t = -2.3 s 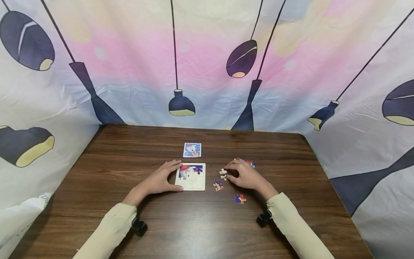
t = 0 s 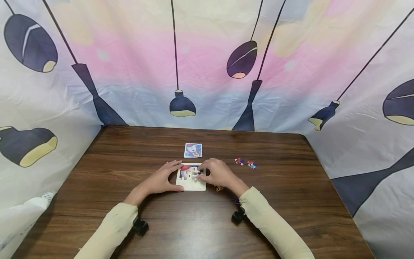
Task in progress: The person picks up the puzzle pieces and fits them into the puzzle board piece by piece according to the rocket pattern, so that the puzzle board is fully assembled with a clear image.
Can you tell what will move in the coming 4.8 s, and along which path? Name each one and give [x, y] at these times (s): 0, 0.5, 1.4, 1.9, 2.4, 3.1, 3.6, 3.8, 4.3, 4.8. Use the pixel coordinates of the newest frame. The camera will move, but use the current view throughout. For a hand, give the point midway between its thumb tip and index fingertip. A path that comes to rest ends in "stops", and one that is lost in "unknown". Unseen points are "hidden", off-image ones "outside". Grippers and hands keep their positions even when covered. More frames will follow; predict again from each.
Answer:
right hand: [191, 175] [188, 177] [185, 176] [186, 175] [208, 166] [234, 161] [236, 162] [236, 162] [237, 162] [228, 163]

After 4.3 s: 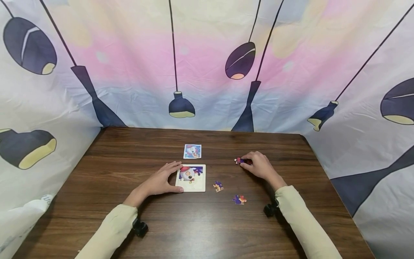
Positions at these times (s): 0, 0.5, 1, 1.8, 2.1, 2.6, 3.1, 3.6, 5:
purple and red puzzle piece with white tabs: [238, 161] [231, 163] [215, 170] [200, 175] stops
right hand: [236, 162] [228, 164] [212, 172] [196, 177] [194, 177] [193, 178] [193, 178] [198, 175] [229, 191]

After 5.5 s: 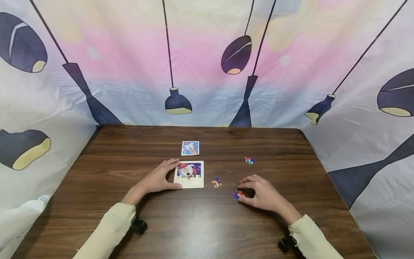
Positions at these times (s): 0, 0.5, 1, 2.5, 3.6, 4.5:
purple and red-orange puzzle piece: [238, 195] [238, 195] [229, 185] [190, 181] stops
right hand: [233, 194] [234, 197] [225, 187] [185, 183] [184, 183] [216, 167]

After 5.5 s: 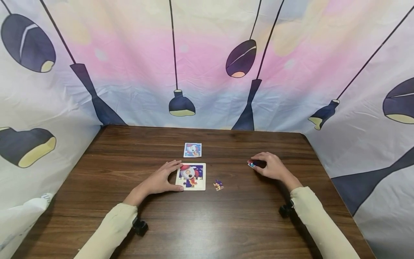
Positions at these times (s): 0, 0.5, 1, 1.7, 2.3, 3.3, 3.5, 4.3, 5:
light blue and red puzzle piece: [252, 164] [252, 164] [249, 164] [235, 159] [213, 162] [183, 179] [182, 180] stops
right hand: [248, 163] [249, 163] [245, 165] [231, 162] [210, 164] [180, 180] [179, 182] [177, 182] [182, 179]

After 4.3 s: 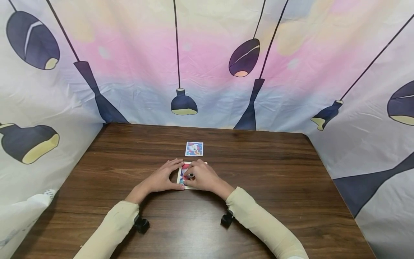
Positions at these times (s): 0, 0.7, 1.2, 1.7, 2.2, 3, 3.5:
yellow-orange and purple puzzle piece: [220, 185] [220, 185] [220, 185] [219, 184] [219, 185] [214, 180] [200, 181]
right hand: [178, 181] [183, 178] [204, 175] [215, 183] [215, 185] [209, 181] [197, 180]

